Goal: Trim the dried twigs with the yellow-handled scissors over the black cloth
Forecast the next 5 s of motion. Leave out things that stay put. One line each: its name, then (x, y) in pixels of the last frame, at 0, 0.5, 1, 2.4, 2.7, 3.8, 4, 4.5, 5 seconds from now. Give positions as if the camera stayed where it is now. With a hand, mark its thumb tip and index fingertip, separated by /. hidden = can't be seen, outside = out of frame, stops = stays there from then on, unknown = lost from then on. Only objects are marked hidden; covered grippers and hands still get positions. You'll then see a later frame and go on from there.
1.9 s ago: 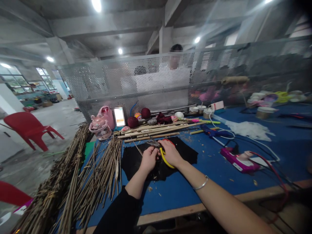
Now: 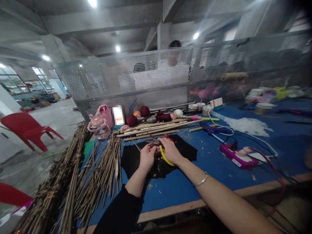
scissors with yellow and red handles: (161, 146) (161, 146) (168, 136) (163, 140) (163, 140) (163, 140) (159, 145) stops
short dried twig piece: (155, 146) (153, 145) (144, 144) (155, 142) (156, 143) (151, 144) (152, 144) stops
left hand: (158, 146)/(158, 144) (154, 145)/(154, 144) (145, 143)/(144, 142) (155, 147)/(155, 139) (156, 148)/(157, 141) (150, 142)/(152, 143) (152, 142)/(154, 143) (156, 143)/(156, 144) (156, 144)/(157, 145)
right hand: (160, 149)/(157, 141) (160, 148)/(157, 140) (169, 141)/(165, 129) (165, 142)/(159, 134) (166, 142)/(159, 134) (161, 143)/(162, 134) (156, 150)/(156, 140) stops

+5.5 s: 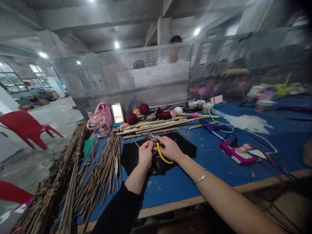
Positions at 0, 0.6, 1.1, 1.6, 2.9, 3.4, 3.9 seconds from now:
scissors with yellow and red handles: (158, 143) (159, 142) (160, 143) (159, 143) (180, 132) (176, 131) (179, 133)
short dried twig piece: (153, 142) (154, 142) (154, 143) (153, 142) (144, 139) (152, 133) (156, 139)
left hand: (155, 141)/(155, 140) (156, 142)/(155, 140) (156, 142)/(156, 141) (155, 142)/(155, 140) (147, 139)/(148, 140) (155, 134)/(154, 134) (158, 139)/(157, 139)
right hand: (155, 148)/(155, 138) (155, 149)/(156, 137) (155, 149)/(155, 137) (156, 148)/(155, 137) (174, 130)/(173, 131) (167, 135)/(171, 134) (172, 133)/(174, 138)

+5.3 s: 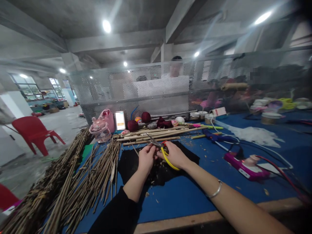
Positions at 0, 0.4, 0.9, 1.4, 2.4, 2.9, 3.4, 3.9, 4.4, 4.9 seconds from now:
left hand: (156, 145)/(157, 145) (159, 147)/(160, 147) (160, 148)/(162, 147) (159, 148)/(162, 149) (160, 149)/(163, 154) (159, 149)/(161, 153) (159, 149)/(160, 150) (159, 148)/(161, 150) (157, 147)/(158, 148) (160, 149)/(162, 149)

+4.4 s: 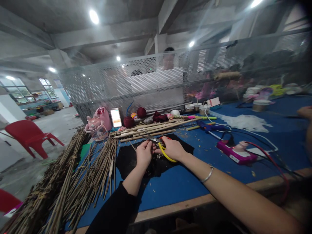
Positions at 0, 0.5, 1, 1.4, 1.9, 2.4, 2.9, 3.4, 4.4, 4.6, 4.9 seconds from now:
left hand: (152, 142)/(154, 142) (155, 143)/(158, 143) (155, 143)/(159, 143) (154, 144)/(157, 144) (154, 144)/(157, 144) stops

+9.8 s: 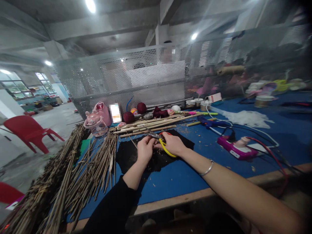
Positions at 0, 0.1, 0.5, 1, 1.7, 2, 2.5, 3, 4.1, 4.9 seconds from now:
scissors with yellow and red handles: (161, 140) (161, 140) (160, 140) (160, 140) (161, 140) (160, 140) (160, 140) (160, 140) (169, 135) (168, 136)
left hand: (155, 139)/(157, 138) (155, 140)/(157, 139) (155, 140)/(157, 137) (155, 140)/(156, 138) (154, 140)/(156, 139) (155, 140)/(157, 138) (154, 140)/(156, 138) (154, 140)/(155, 138) (174, 179)/(163, 166) (161, 156)/(155, 154)
right hand: (157, 145)/(163, 139) (156, 146)/(162, 139) (157, 147)/(163, 139) (156, 145)/(163, 141) (156, 147)/(163, 140) (156, 146)/(163, 139) (156, 147)/(163, 140) (156, 146)/(163, 141) (164, 138)/(170, 139) (163, 138)/(169, 139)

